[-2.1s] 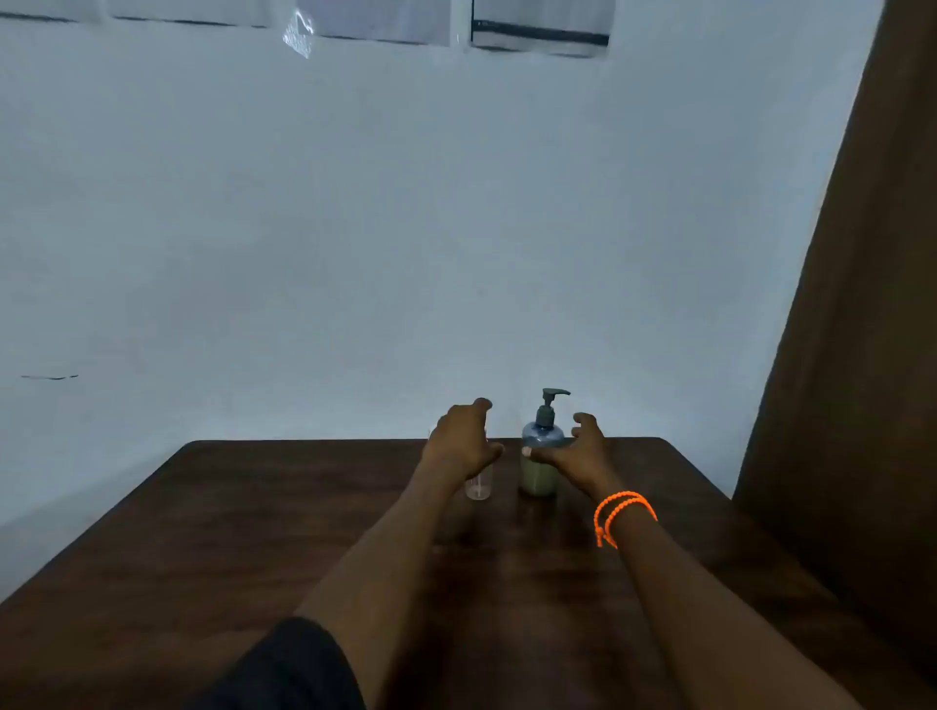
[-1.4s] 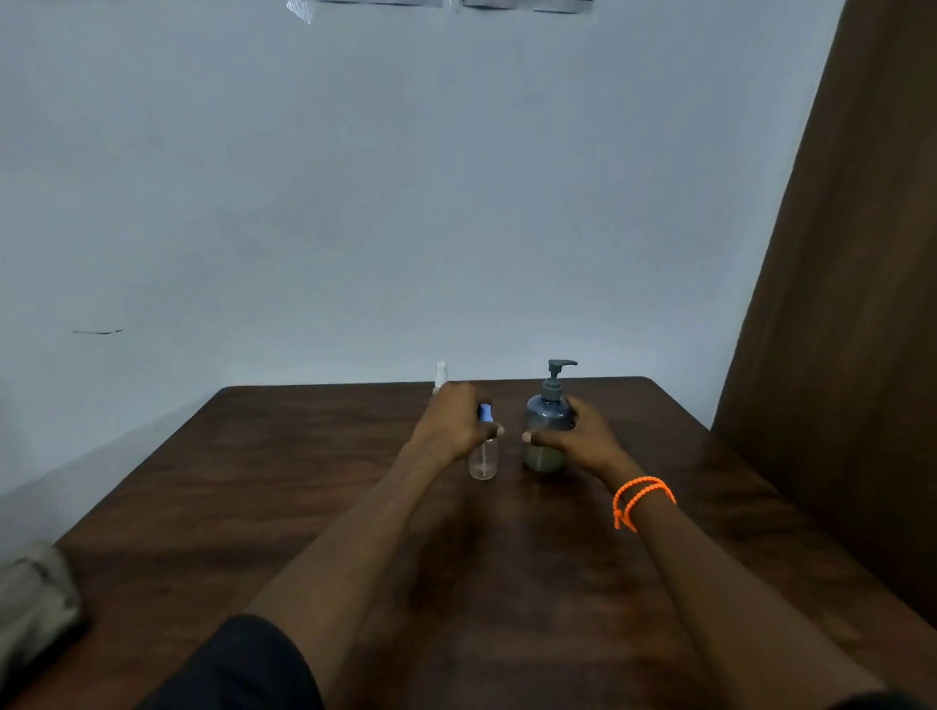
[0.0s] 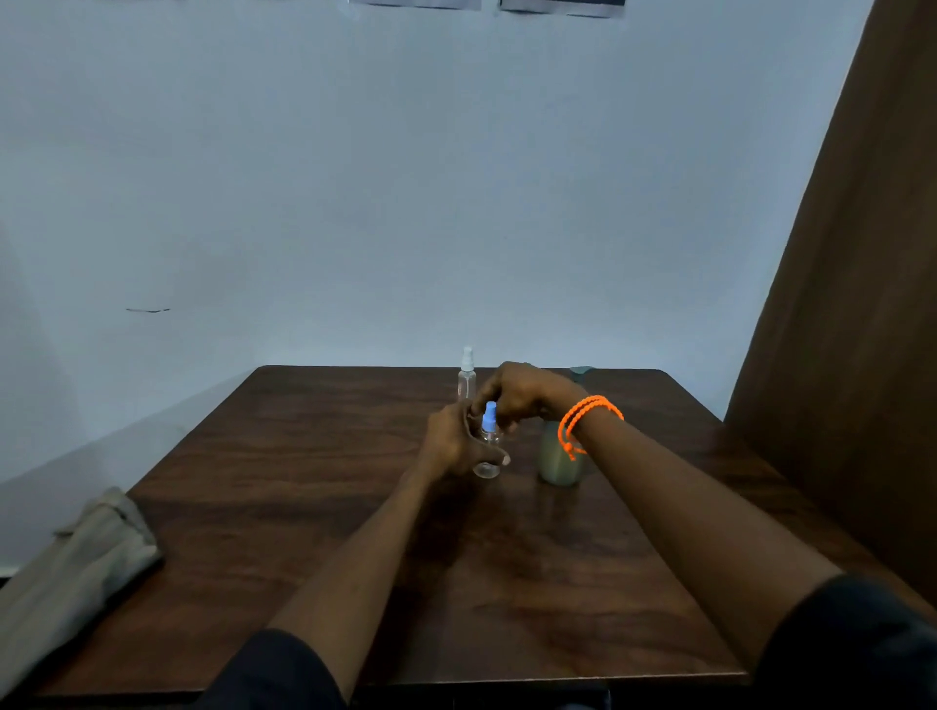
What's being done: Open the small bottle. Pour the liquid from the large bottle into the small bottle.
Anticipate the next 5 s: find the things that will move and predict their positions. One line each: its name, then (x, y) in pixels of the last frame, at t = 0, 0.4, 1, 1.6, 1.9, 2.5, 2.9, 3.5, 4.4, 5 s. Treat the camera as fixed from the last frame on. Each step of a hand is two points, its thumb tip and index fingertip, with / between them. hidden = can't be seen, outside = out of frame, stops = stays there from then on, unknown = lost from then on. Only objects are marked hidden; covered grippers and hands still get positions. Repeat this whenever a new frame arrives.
small clear bottle: (488, 454) (488, 452) (489, 450) (490, 448) (492, 448) (494, 449) (499, 426) (511, 407) (506, 413) (503, 416)
blue spray cap with tube: (489, 417) (488, 417) (488, 412) (501, 424) (508, 430) (521, 443) stops
left hand: (510, 464)/(488, 430) (509, 460)/(483, 425) (509, 461)/(487, 415) (514, 459)/(475, 396) (517, 460)/(472, 393) (517, 454)/(478, 393) (518, 435)/(503, 417) (530, 407)/(521, 399) (523, 428)/(513, 387) (523, 428)/(513, 388)
right hand: (509, 423)/(490, 416) (492, 424)/(477, 410) (500, 409)/(485, 411) (526, 368)/(529, 350) (524, 390)/(514, 381) (539, 381)/(586, 377) (554, 379)/(543, 407) (564, 356)/(548, 403) (517, 366)/(533, 413) (518, 374)/(541, 417)

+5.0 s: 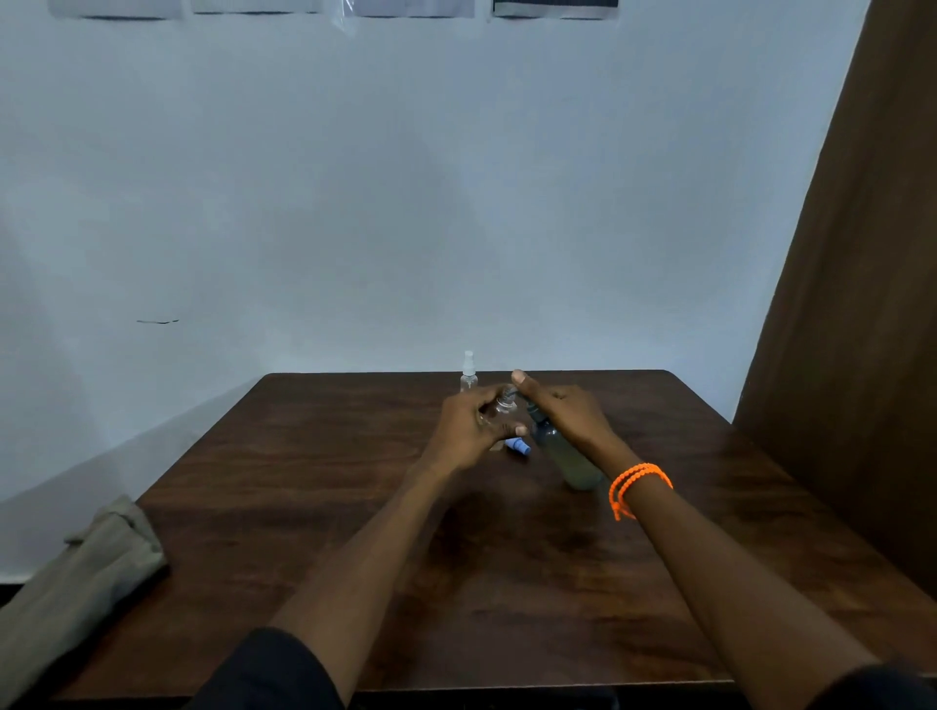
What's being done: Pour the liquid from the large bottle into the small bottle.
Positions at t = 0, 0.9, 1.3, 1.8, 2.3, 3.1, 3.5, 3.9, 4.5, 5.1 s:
left hand: (522, 432)/(512, 391) (514, 443)/(508, 401) (514, 441)/(506, 402) (517, 443)/(508, 408) (518, 445)/(509, 406) (518, 450)/(511, 412) (517, 449)/(513, 416) (520, 447)/(513, 410) (521, 447)/(511, 417) (521, 448)/(511, 418)

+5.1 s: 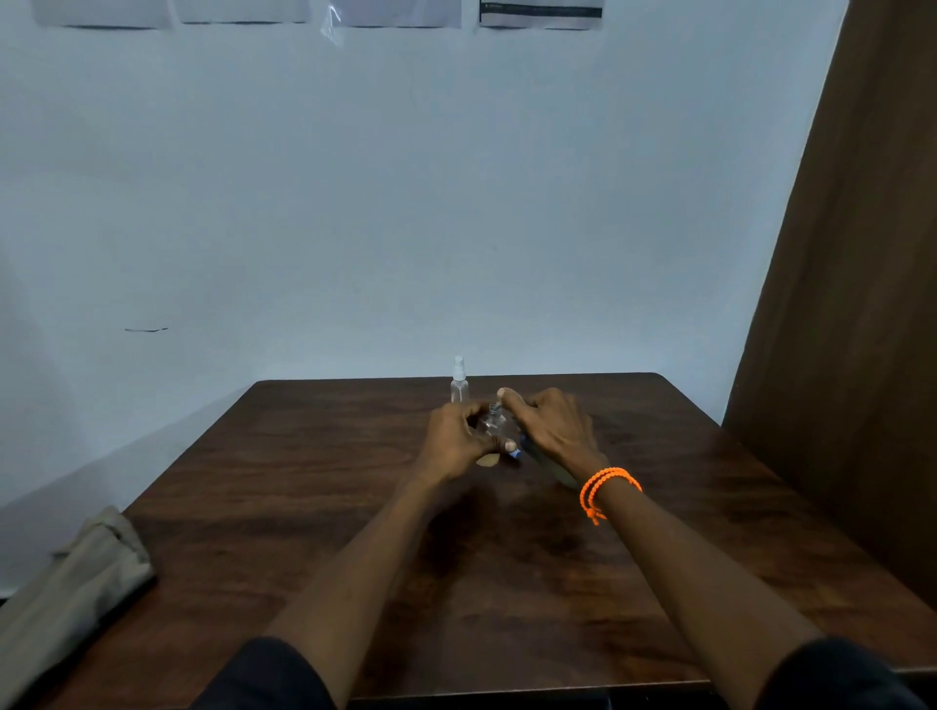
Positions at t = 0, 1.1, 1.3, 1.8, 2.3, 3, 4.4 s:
left hand: (512, 452)/(501, 422) (508, 449)/(496, 414) (513, 448)/(502, 412) (527, 438)/(514, 409) (529, 437)/(517, 405) (527, 435)/(513, 413) (502, 446)/(467, 367)
right hand: (505, 390)/(535, 432) (503, 389)/(532, 429) (511, 396)/(532, 425) (523, 375)/(531, 420) (528, 375)/(539, 419) (516, 375)/(535, 432) (498, 384)/(519, 426)

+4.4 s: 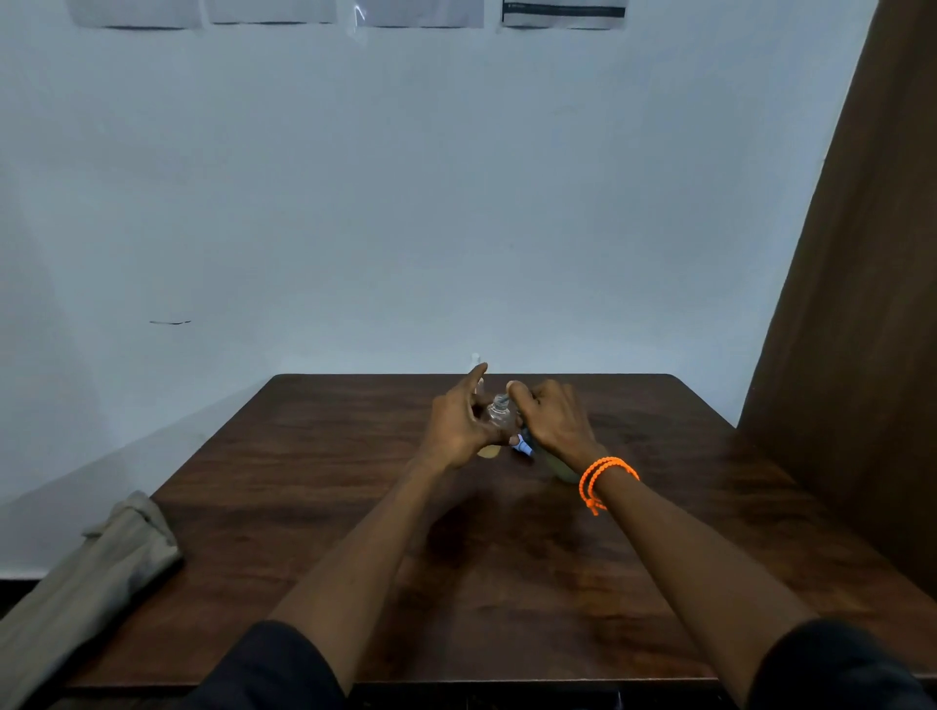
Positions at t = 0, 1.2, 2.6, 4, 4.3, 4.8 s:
small clear bottle: (495, 427) (498, 427) (556, 413) (543, 414) stops
large grey-green pump bottle: (550, 455) (553, 454) (583, 441) (564, 445) stops
left hand: (518, 443)/(484, 364) (510, 441)/(487, 362) (579, 425)/(546, 342) (566, 428)/(528, 349) (570, 427)/(533, 351) (572, 422)/(531, 346)
right hand: (514, 382)/(535, 424) (515, 385)/(534, 423) (566, 373)/(562, 382) (563, 358)/(542, 390) stops

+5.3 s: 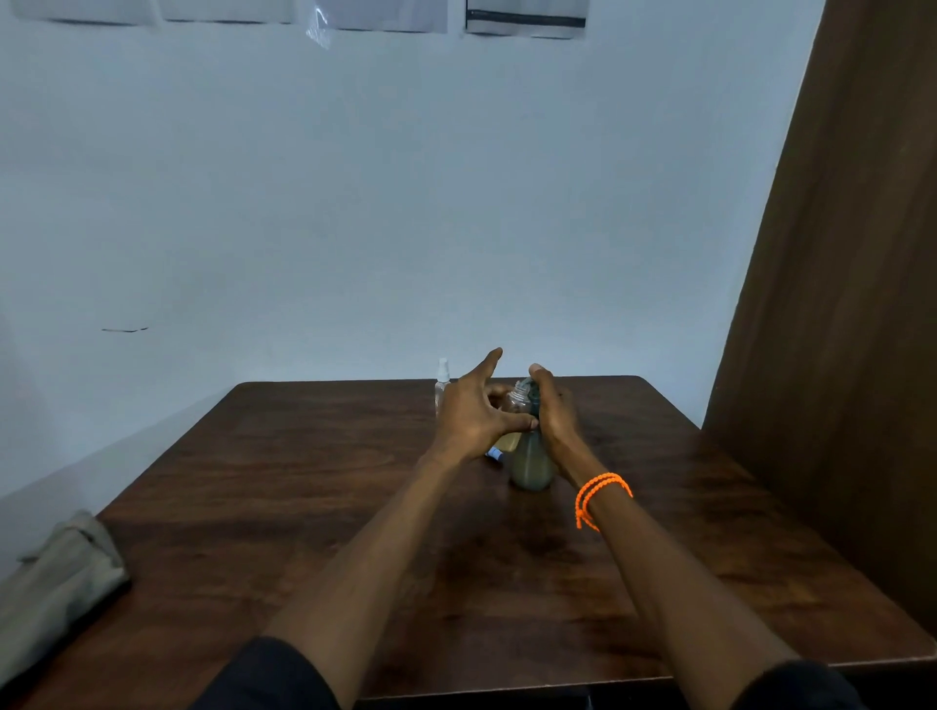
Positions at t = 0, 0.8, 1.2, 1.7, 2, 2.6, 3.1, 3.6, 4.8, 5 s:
left hand: (538, 425)/(496, 350) (536, 428)/(497, 354) (535, 428)/(495, 356) (527, 419)/(499, 349) stops

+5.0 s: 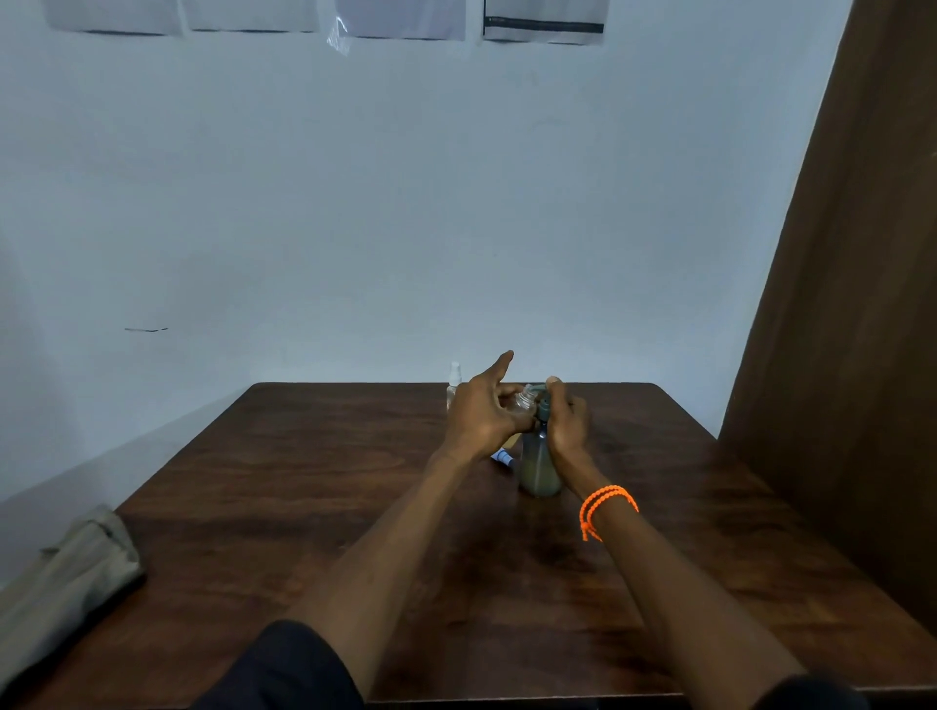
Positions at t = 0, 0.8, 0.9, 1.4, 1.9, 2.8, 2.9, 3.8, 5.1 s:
right hand: (550, 378)/(536, 415) (544, 376)/(532, 403) (542, 379)/(532, 404) (537, 379)/(538, 395) (538, 380)/(543, 389) (535, 377)/(544, 386) (537, 375)/(543, 383) (532, 377)/(539, 393) (532, 380)/(545, 392)

